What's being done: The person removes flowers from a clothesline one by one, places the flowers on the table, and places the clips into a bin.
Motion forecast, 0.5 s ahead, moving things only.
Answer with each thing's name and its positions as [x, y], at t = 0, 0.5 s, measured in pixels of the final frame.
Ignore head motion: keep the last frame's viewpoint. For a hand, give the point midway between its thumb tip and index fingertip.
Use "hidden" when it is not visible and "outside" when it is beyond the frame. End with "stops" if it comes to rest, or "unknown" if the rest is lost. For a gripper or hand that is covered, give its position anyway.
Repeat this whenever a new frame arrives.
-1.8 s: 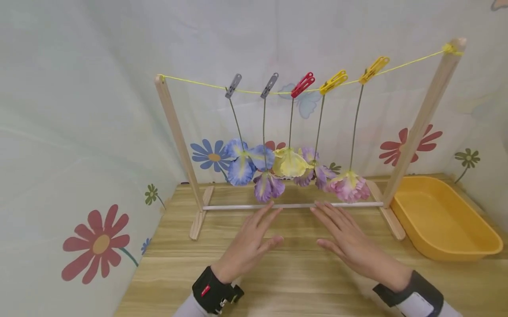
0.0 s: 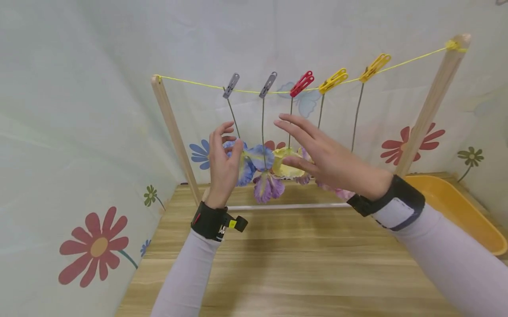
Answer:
right hand: [284, 144] [268, 121]

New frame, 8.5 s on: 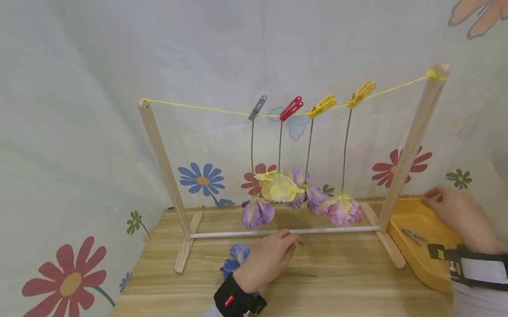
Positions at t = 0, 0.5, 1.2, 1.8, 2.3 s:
left hand: [302, 242] [305, 232] [284, 207] [261, 170] [258, 155]
right hand: [427, 200] [422, 184] [346, 190] [312, 164] [290, 141]

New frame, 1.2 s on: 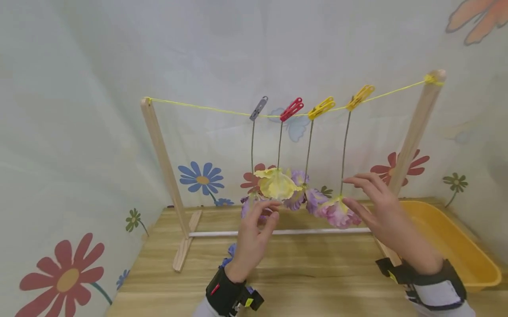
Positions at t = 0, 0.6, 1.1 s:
left hand: [283, 207] [261, 169] [258, 154]
right hand: [345, 191] [311, 164] [290, 141]

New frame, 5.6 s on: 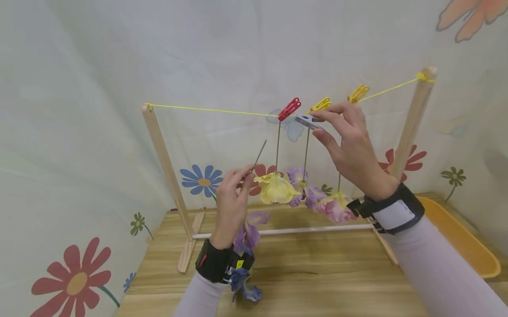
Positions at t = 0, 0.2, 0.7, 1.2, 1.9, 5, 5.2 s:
purple artificial flower: [250, 232] [250, 235] [218, 229] [214, 229] [213, 240] [229, 246] [229, 246]
gray clothespin: [307, 122] [323, 129] [352, 146] [390, 151] [442, 155] [417, 233] [417, 233]
left hand: [259, 172] [263, 179] [271, 189] [278, 200] [289, 225] [297, 246] [299, 242]
right hand: [314, 125] [327, 132] [356, 150] [391, 152] [440, 156] [433, 187] [433, 175]

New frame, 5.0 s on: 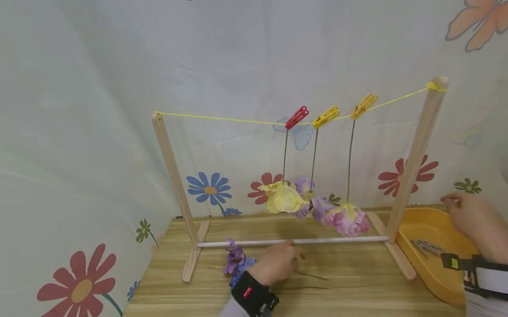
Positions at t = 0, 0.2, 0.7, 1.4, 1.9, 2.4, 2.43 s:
left hand: [303, 257] [306, 252] [317, 243] [307, 219] [293, 195] [283, 168] [283, 166]
right hand: [447, 198] [447, 185] [411, 180] [368, 191] [358, 185] [335, 143] [334, 140]

